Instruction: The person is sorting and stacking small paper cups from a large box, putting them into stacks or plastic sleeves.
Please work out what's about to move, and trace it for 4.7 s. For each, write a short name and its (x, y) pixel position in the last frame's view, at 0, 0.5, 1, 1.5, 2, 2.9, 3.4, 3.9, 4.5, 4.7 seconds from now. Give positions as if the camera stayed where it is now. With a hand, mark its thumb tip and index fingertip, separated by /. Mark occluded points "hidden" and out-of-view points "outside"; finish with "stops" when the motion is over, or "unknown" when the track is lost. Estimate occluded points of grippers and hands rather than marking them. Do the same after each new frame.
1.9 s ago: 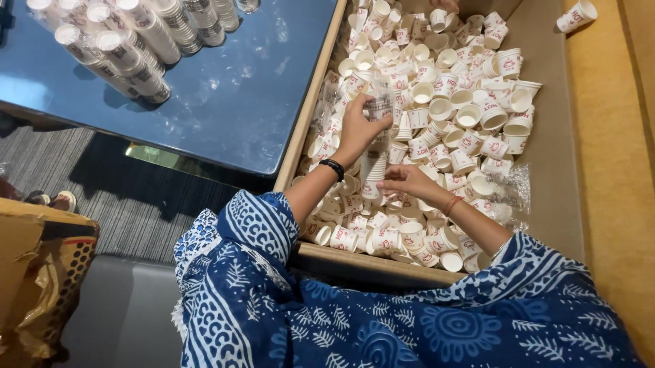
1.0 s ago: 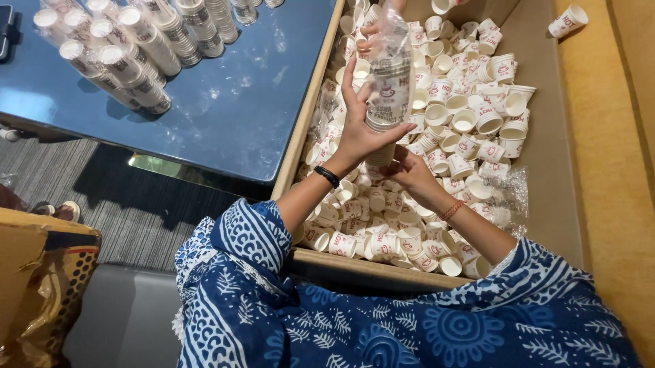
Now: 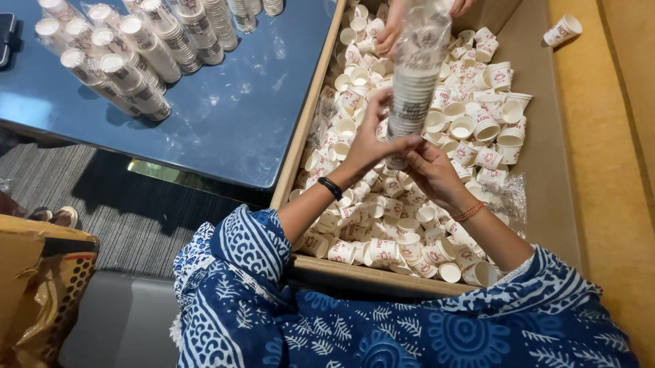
stack of paper cups in plastic sleeve: (412, 97) (418, 107) (433, 124) (430, 98) (416, 108) (428, 116) (260, 83) (183, 83) (142, 47) (138, 44)
left hand: (413, 135)/(395, 87) (424, 145)/(407, 108) (418, 158)/(412, 115) (425, 143)/(417, 110) (423, 151)/(410, 104) (409, 147)/(406, 101) (269, 115)/(242, 86) (201, 76)/(197, 70) (161, 41)/(157, 37) (158, 40)/(148, 27)
right hand: (411, 152)/(401, 145) (404, 160)/(401, 144) (431, 145)/(419, 139) (414, 160)/(414, 138) (410, 157)/(408, 147) (459, 106)/(472, 76) (459, 111)/(454, 74) (466, 111)/(458, 84) (451, 117)/(440, 105) (424, 150)/(422, 137)

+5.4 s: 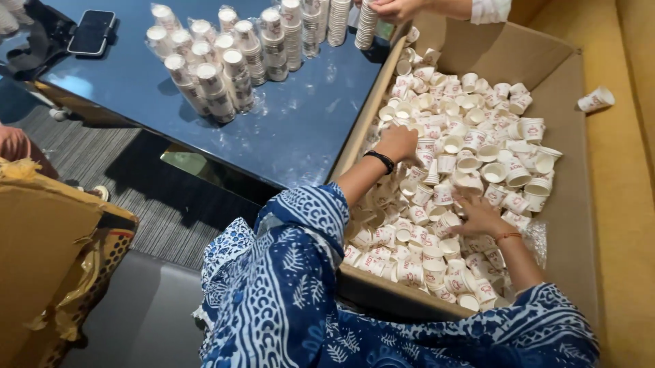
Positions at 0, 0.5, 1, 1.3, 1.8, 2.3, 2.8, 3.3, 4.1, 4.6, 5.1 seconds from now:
short stack of white paper cups: hidden hidden hidden hidden (441, 201) (432, 192) (439, 213) (427, 209) (452, 199) (454, 197) (447, 194)
left hand: (422, 169)/(411, 139) (412, 203)/(404, 191) (392, 188)/(405, 147) (392, 207)/(407, 194) (437, 226)/(429, 198) (432, 217)/(428, 187) (433, 233)/(436, 208) (409, 232)/(427, 211) (441, 220)/(441, 192) (448, 221)/(455, 187) (446, 217)/(457, 185)
right hand: (448, 226)/(453, 191) (457, 176)/(453, 166) (411, 170)/(420, 161) (420, 217)/(429, 222) (464, 207)/(466, 204) (473, 185)/(479, 174) (451, 232)/(469, 239) (466, 241)/(468, 237) (481, 193)/(472, 186) (472, 190)/(466, 185) (485, 184)/(476, 174)

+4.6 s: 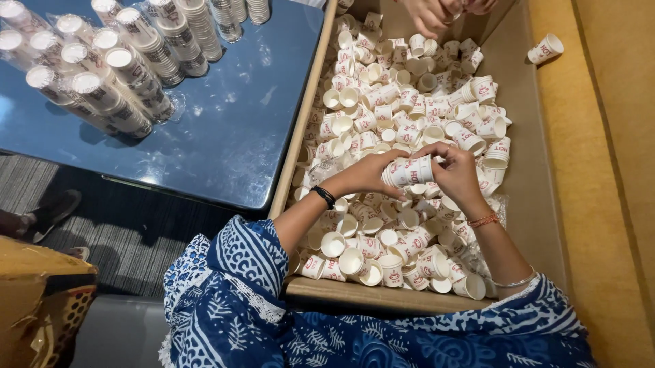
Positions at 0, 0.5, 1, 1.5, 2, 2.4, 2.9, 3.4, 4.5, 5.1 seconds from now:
short stack of white paper cups: (407, 172) (399, 170) (396, 166) (386, 174) (389, 156) (393, 165) (394, 173) (408, 173) (411, 163) (394, 167)
white paper cup: hidden hidden hidden (414, 185) (423, 148) hidden hidden hidden hidden hidden
left hand: (403, 199)/(407, 160) (400, 195)/(408, 158) (405, 189)/(409, 151) (384, 191)/(386, 162) (401, 176)/(405, 143) (398, 185)/(407, 147) (394, 190)/(395, 160) (404, 190)/(415, 151) (403, 187)/(416, 141) (402, 187)/(411, 150)
right hand: (424, 161)/(418, 157) (437, 153)/(426, 144) (418, 154)/(412, 139) (416, 180)/(412, 172) (434, 145)/(433, 132) (412, 159)/(407, 156) (438, 163)/(428, 158) (426, 166)/(421, 157) (435, 152)/(427, 145) (451, 149)/(445, 140)

